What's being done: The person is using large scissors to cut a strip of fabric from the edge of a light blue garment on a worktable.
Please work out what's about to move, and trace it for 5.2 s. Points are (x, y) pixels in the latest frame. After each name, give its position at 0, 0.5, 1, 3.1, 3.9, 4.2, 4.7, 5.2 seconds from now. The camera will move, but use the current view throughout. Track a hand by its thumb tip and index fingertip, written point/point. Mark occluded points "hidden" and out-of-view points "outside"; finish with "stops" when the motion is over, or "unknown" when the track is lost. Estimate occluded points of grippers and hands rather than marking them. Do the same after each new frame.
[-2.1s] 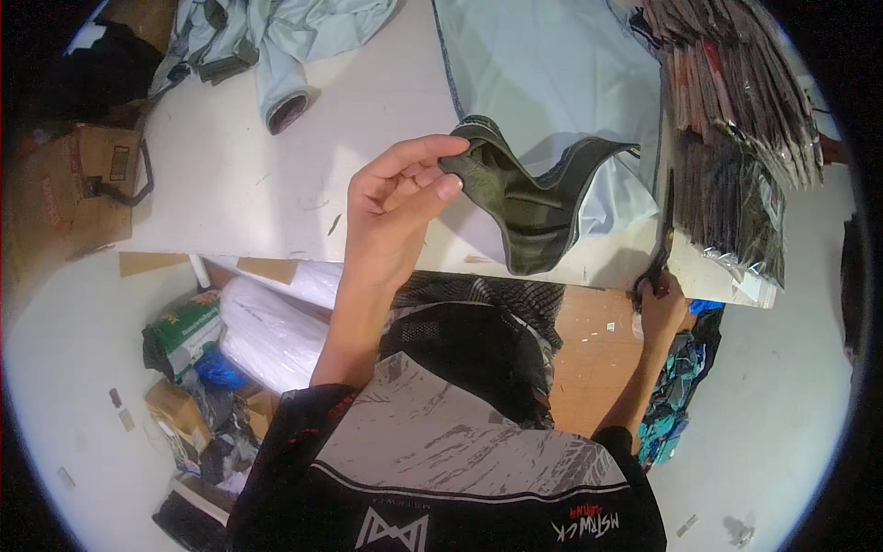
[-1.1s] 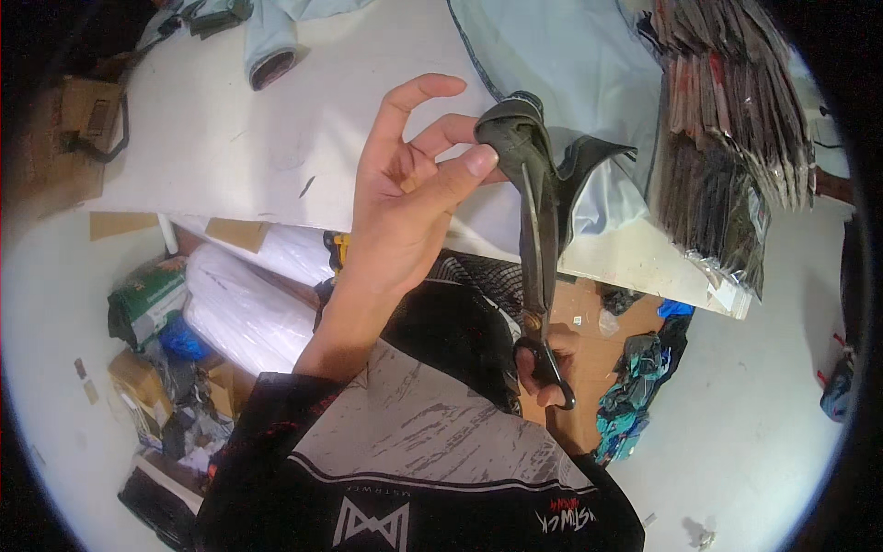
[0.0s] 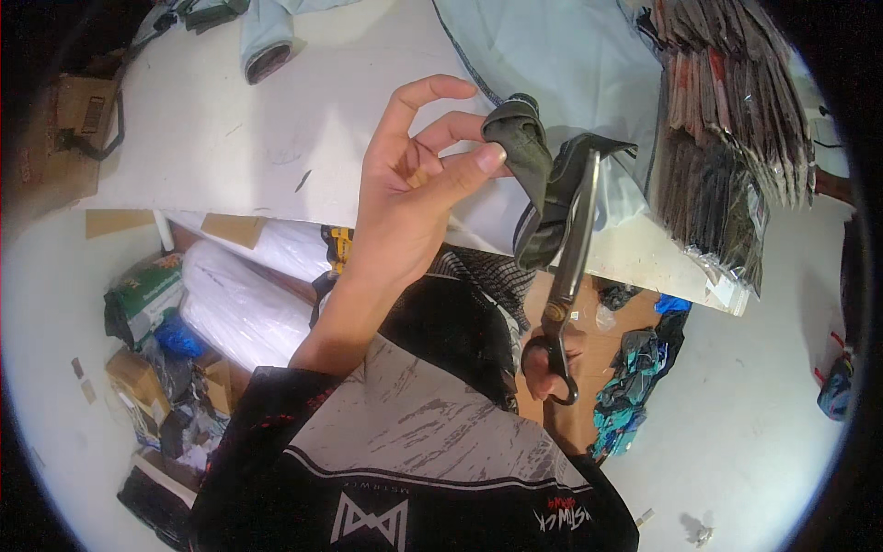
large black-handled scissors: (563, 293) (544, 302) (542, 298) (537, 301) (535, 304) (536, 304) (547, 305) (535, 301)
light blue shirt with dark trim: (559, 90) (570, 89) (570, 93) (570, 100) stops
left hand: (489, 154)/(471, 79) (484, 151)/(474, 78) (491, 155)/(478, 86) (485, 163)/(469, 93) (483, 164)/(468, 100) (483, 163)/(465, 100) (484, 163)/(465, 106) (483, 170)/(465, 111)
right hand: (542, 396)/(537, 376) (549, 410)/(534, 378) (535, 403)/(536, 377) (564, 409)/(535, 381) (564, 409)/(535, 383) (569, 406)/(534, 378) (575, 405)/(538, 380) (567, 405)/(533, 380)

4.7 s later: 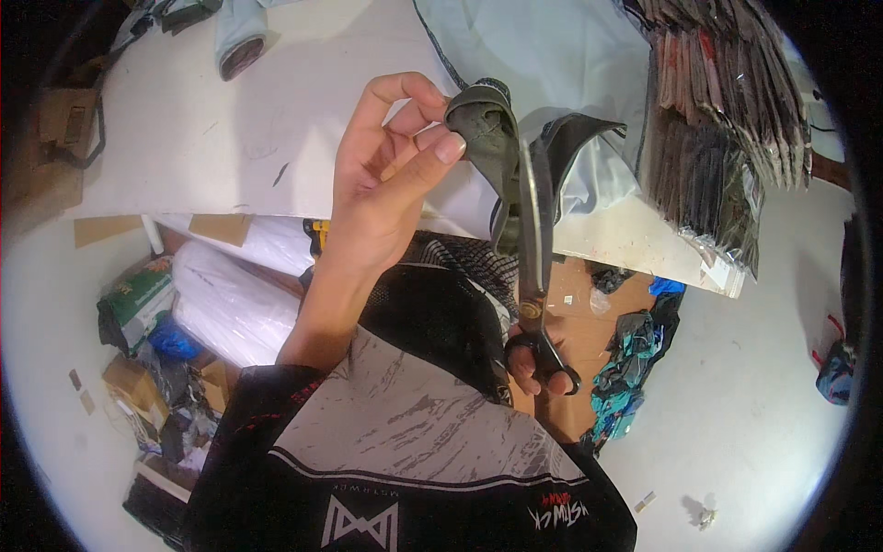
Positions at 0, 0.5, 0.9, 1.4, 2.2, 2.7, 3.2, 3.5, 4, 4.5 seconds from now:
large black-handled scissors: (533, 290) (520, 286) (532, 283) (500, 292) (515, 290) (513, 287) (534, 295) (513, 296) stops
left hand: (454, 147)/(431, 89) (454, 155)/(431, 94) (454, 152)/(429, 96) (452, 161)/(418, 93) (466, 166)/(428, 94) (465, 174)/(429, 101) (443, 166)/(409, 100) (438, 173)/(413, 103) (435, 176)/(416, 105) (436, 185)/(421, 110)
right hand: (566, 392)/(527, 367) (558, 391)/(522, 367) (546, 380)/(531, 370) (549, 396)/(517, 369) (576, 387)/(502, 335) (563, 381)/(503, 332) (585, 384)/(514, 352) (575, 379)/(490, 346) (578, 367)/(496, 347) (578, 368)/(490, 349)

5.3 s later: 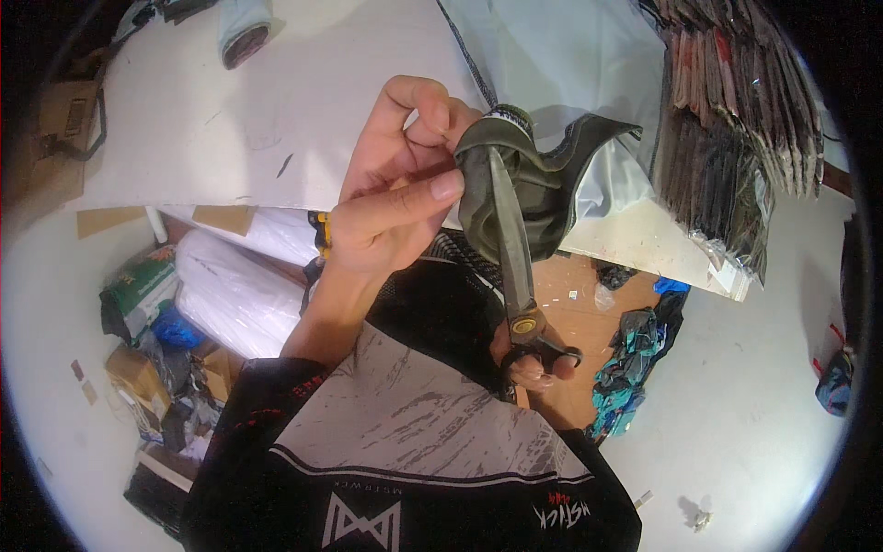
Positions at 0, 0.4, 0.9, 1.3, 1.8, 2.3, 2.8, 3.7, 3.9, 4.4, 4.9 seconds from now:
large black-handled scissors: (520, 301) (566, 244) (528, 108) (600, 140) (644, 183) (632, 207) (624, 207) (612, 213) (607, 204) (614, 190) (593, 212)
light blue shirt with dark trim: (559, 83) (548, 72) (542, 69) (548, 63) (545, 74) (547, 71) (545, 72) (533, 66) (530, 72) (525, 67) (523, 63)
left hand: (443, 193)/(427, 110) (428, 165)/(421, 106) (417, 202)/(392, 161) (403, 211)/(397, 195) (465, 215)/(496, 226) (449, 223)/(462, 192) (419, 193)/(438, 144) (438, 180)/(422, 127) (399, 183)/(374, 135) (341, 191)/(295, 152) (520, 117)/(519, 116)
right hand: (577, 376)/(523, 369) (600, 354)/(525, 309) (456, 198)/(478, 186) (507, 212)/(528, 197) (540, 224)/(570, 217) (540, 244)/(568, 238) (542, 242)/(565, 238) (542, 248)/(563, 245) (538, 251)/(555, 244) (547, 225)/(557, 227) (531, 253)/(538, 256)

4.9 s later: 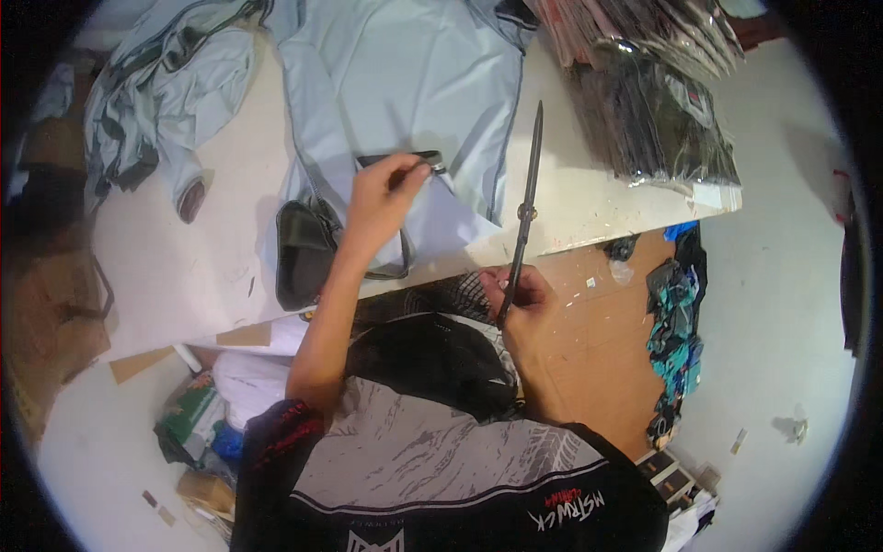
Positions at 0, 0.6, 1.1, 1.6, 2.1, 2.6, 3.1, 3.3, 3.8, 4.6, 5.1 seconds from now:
large black-handled scissors: (527, 214) (536, 190) (542, 204) (496, 248) (471, 286) (473, 285) (473, 283) (471, 281) (473, 291) (484, 280) (514, 251)
light blue shirt with dark trim: (400, 117) (398, 119) (399, 117) (386, 117) (384, 117) (379, 118) (378, 121) (377, 122) (377, 122) (375, 126) (379, 113)
left hand: (420, 166)/(421, 164) (434, 202)/(412, 172) (432, 173)/(441, 177) (388, 199)/(398, 191) (374, 208)/(381, 203) (370, 212)/(373, 203) (365, 207)/(372, 197) (370, 204)/(375, 200) (362, 208)/(372, 185) (367, 211)/(369, 195) (393, 214)/(386, 186)
right hand: (485, 279)/(494, 278) (484, 258)/(496, 259) (490, 267)/(503, 271) (461, 331)/(491, 331) (453, 366)/(491, 353) (455, 351)/(489, 343) (454, 348)/(494, 350) (454, 349)/(489, 343) (450, 356)/(496, 353) (458, 344)/(501, 351) (466, 333)/(495, 325)

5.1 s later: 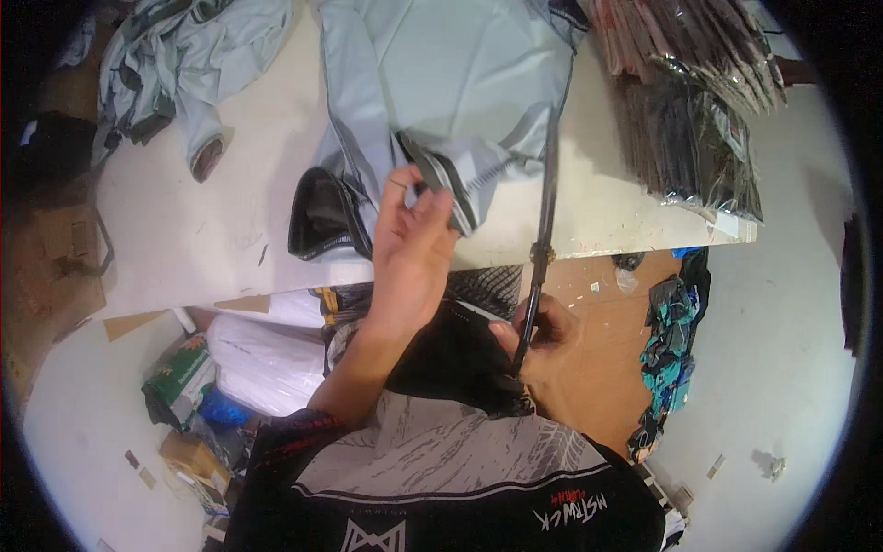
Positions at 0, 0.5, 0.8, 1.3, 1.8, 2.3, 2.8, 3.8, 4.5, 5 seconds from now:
large black-handled scissors: (542, 251) (530, 193) (543, 208) (527, 97) (525, 82) (563, 158) (566, 186) (564, 184) stops
light blue shirt with dark trim: (435, 94) (437, 79) (385, 80) (356, 50) (355, 54) (387, 100) (401, 103) (401, 111) stops
left hand: (436, 200)/(431, 170) (460, 237)/(459, 217) (198, 200)/(187, 194) (382, 104)/(372, 82) (400, 151)/(389, 129) (394, 171)/(392, 161) (450, 164)/(440, 156) (442, 165)/(435, 160) (431, 160)/(428, 155) (446, 169)/(441, 157)
right hand: (487, 327)/(515, 321) (480, 262)/(496, 266) (495, 274)/(508, 283) (485, 148)/(492, 147) (473, 121)/(484, 130) (507, 195)/(516, 199) (514, 220)/(522, 228) (511, 221)/(519, 229) stops

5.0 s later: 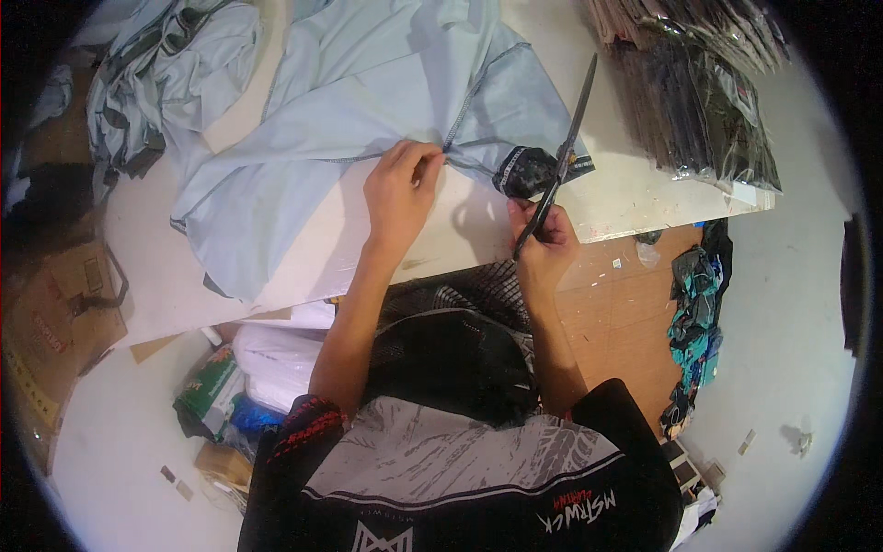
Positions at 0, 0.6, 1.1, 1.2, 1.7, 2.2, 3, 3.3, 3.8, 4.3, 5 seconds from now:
large black-handled scissors: (564, 160) (558, 149) (572, 157) (576, 167) (653, 187) (576, 140) (542, 109) (536, 110) (558, 139) (472, 231) (481, 237)
light blue shirt with dark trim: (384, 108) (389, 100) (375, 88) (374, 85) (425, 72) (450, 79) (434, 99) (432, 100) (434, 102) (453, 101) (445, 104)
left hand: (440, 160)/(434, 148) (447, 168)/(444, 157) (381, 173)/(372, 153) (344, 172)/(336, 159) (543, 36)/(546, 36) (378, 149)/(344, 114) (308, 173)/(292, 170) (310, 173)/(301, 181) (311, 186)/(311, 191) (337, 186)/(341, 176) (348, 186)/(352, 175)
right hand: (510, 207)/(521, 211) (509, 195)/(520, 192) (515, 203)/(526, 201) (519, 205)/(530, 206) (579, 202)/(586, 205) (525, 198)/(531, 181) (515, 170)/(520, 151) (511, 167)/(517, 152) (507, 196)/(521, 202) (462, 293)/(494, 285) (478, 291)/(515, 314)

